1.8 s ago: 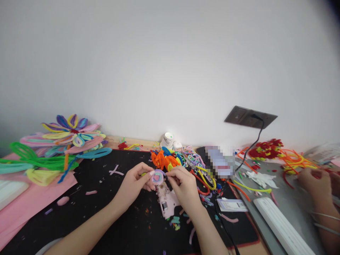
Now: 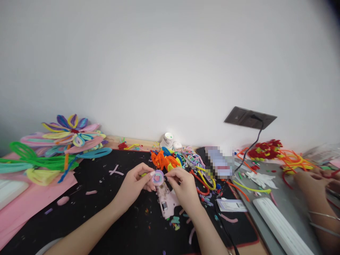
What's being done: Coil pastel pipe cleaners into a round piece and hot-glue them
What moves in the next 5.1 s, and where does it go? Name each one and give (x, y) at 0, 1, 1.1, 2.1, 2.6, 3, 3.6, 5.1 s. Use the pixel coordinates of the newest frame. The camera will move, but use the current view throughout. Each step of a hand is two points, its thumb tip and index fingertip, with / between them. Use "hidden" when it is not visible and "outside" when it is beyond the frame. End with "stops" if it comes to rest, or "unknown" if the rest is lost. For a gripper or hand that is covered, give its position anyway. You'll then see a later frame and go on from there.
pastel pipe cleaner coil: (157, 178) (157, 178) (157, 178) (157, 179) (158, 179) (158, 178) (160, 185) (158, 179)
left hand: (156, 172)/(152, 174) (155, 173)/(153, 175) (155, 173)/(153, 175) (156, 173)/(153, 175) (156, 173)/(153, 175) (155, 173)/(154, 175) (157, 182)/(158, 178) (155, 174)/(153, 170)
right hand: (169, 177)/(165, 180) (169, 177)/(165, 180) (169, 177)/(165, 180) (169, 177)/(164, 181) (168, 177)/(164, 180) (171, 176)/(167, 179) (167, 179)/(163, 181) (193, 153)/(189, 152)

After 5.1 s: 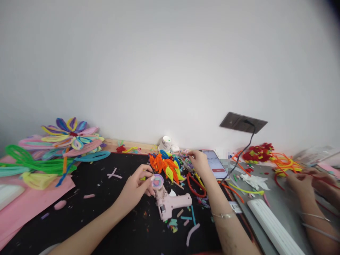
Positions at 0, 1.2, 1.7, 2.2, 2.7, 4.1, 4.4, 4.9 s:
pastel pipe cleaner coil: (157, 182) (156, 175) (156, 178) (156, 180) stops
short lavender pipe cleaner: (185, 155) (175, 170) (167, 173) (158, 175) (155, 177) stops
left hand: (154, 177)/(152, 173) (156, 176)/(149, 169) (157, 178)/(156, 172) (157, 180)/(155, 175) (157, 180)/(155, 177) (156, 183)/(159, 181) (157, 179)/(157, 177) (156, 181)/(157, 178)
right hand: (191, 156)/(186, 155) (176, 175)/(169, 171) (171, 177)/(165, 177) (169, 180)/(162, 180) (168, 182)/(160, 182) (168, 183)/(161, 184) (169, 182)/(162, 180) (170, 182)/(163, 181)

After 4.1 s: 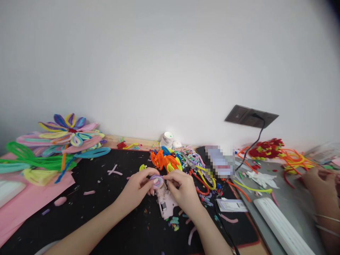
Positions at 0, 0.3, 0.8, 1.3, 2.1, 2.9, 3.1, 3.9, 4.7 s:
pastel pipe cleaner coil: (158, 182) (156, 180) (157, 180) (154, 176) (149, 169) (152, 173) stops
pink hot glue gun: (166, 201) (166, 201) (166, 201) (166, 201) (182, 172) stops
short lavender pipe cleaner: (157, 176) (155, 174) (155, 174) (157, 170) (152, 162) (154, 165) stops
left hand: (156, 180)/(159, 178) (157, 177)/(157, 174) (156, 178)/(157, 176) (153, 173)/(152, 171) (147, 166)/(145, 165) (150, 169)/(148, 167) (150, 169)/(148, 167) (150, 170)/(149, 169) (151, 171)/(150, 170)
right hand: (168, 181)/(161, 181) (170, 180)/(163, 177) (170, 179)/(163, 179) (173, 185)/(169, 174) (184, 185)/(179, 181) (176, 177)/(174, 184) (175, 178)/(176, 184) (176, 181)/(178, 186) (176, 180)/(178, 186)

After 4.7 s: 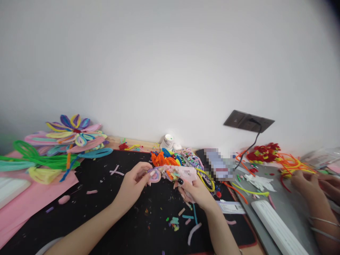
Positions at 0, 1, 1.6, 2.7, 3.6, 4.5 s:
short lavender pipe cleaner: (157, 168) (155, 164) (156, 164) (156, 164) (153, 162) (154, 161)
left hand: (153, 172)/(152, 170) (152, 168)/(149, 166) (152, 169)/(149, 166) (152, 168)/(149, 166) (151, 166)/(147, 163) (150, 166)/(147, 164)

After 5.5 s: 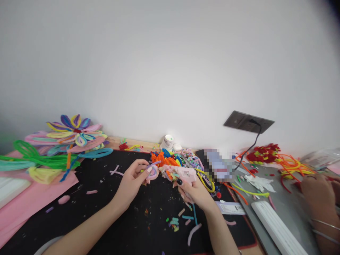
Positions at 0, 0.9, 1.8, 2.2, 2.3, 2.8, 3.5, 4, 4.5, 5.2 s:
pastel pipe cleaner coil: (153, 172) (151, 169) (151, 168) stops
pink hot glue gun: (182, 174) (179, 177) (176, 180) (178, 176) (177, 177) (177, 177) (176, 178) (177, 177) (177, 176) (180, 175)
short lavender pipe cleaner: (155, 164) (151, 161) (150, 160) (150, 160) (150, 160) (149, 160) stops
right hand: (177, 181)/(178, 186) (176, 184)/(177, 187) (173, 189)/(173, 188) (175, 185)/(176, 186) (174, 188)/(174, 187) (173, 186)/(175, 187) (172, 187)/(173, 187) (173, 187)/(174, 185) stops

